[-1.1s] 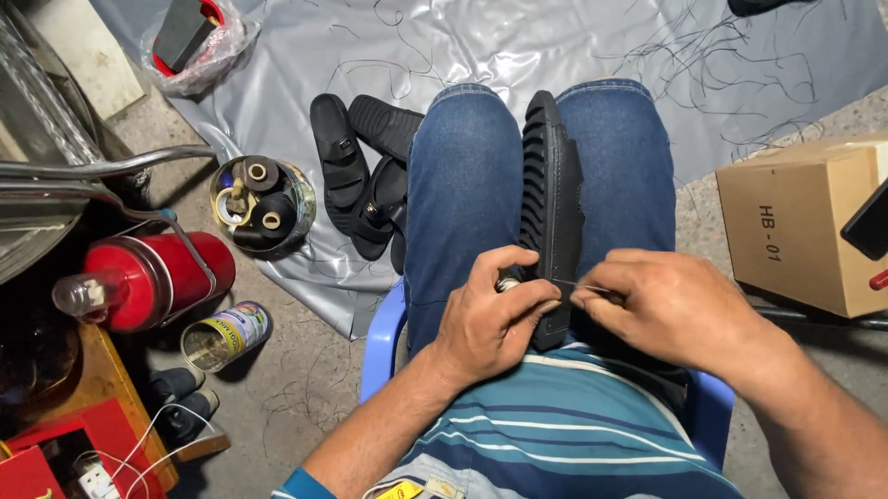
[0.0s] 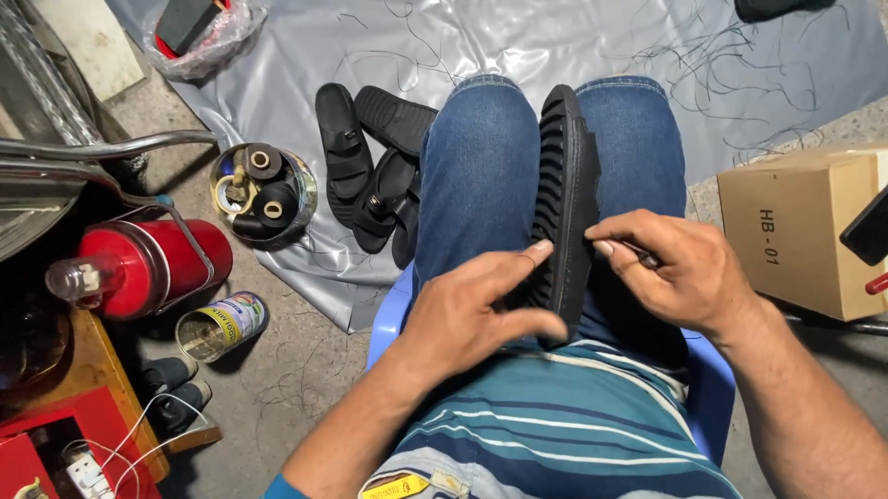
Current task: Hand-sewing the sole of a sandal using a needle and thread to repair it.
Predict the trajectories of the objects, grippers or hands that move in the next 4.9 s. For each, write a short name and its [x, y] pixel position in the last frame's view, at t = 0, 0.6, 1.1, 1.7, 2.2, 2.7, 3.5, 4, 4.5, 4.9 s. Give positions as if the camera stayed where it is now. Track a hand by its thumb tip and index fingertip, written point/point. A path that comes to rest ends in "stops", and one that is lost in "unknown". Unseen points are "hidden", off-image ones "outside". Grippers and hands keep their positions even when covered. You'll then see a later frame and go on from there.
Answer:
black sandal with ribbed sole: [565, 211] [563, 219] [564, 213] [566, 209] [570, 211] [566, 212] [567, 237] [556, 225] [573, 221] [573, 221]
sewing awl with metal needle: [627, 249] [601, 258] [584, 257] [583, 267] [577, 265] [575, 256] [624, 280] [576, 269] [723, 268] [618, 251]
small white bobbin of black thread: hidden [321, 224] [402, 247] [493, 273] [464, 258] hidden hidden [504, 265] [506, 268] [509, 272]
left hand: [550, 338]/[556, 261] [411, 227]/[411, 219] [564, 294]/[550, 259] [565, 290]/[558, 261] [536, 285]/[542, 258] [536, 255]/[543, 234] [591, 277]/[604, 267] [548, 290]/[555, 287] [538, 281]/[541, 234] [533, 341]/[550, 344]
right hand: [605, 255]/[595, 241] [655, 275]/[609, 239] [634, 272]/[584, 244] [621, 274]/[588, 245] [606, 269]/[592, 249] [617, 279]/[585, 250] [629, 294]/[609, 241] [584, 279]/[601, 284] [738, 228]/[747, 175] [601, 239]/[603, 230]

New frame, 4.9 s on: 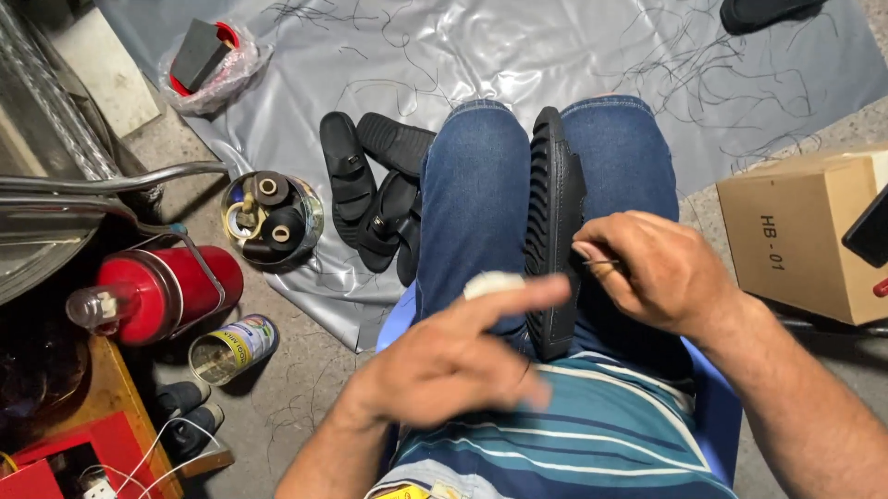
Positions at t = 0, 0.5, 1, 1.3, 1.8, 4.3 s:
sewing awl with metal needle: [601, 262] [614, 256] [571, 261] [568, 262] [564, 264] [616, 274]
small white bobbin of black thread: [493, 287] [499, 297] [504, 305] [507, 309] [505, 301] [455, 265]
left hand: [517, 353]/[535, 355] [500, 298]/[533, 258] [541, 300]/[532, 261] [553, 296]/[539, 267] [555, 296]/[545, 269] [513, 285]/[520, 243]
right hand: [584, 250]/[586, 242] [598, 255]/[598, 246] [622, 277]/[572, 253] [617, 277]/[568, 252] [592, 272]/[570, 255] [604, 301]/[601, 238]

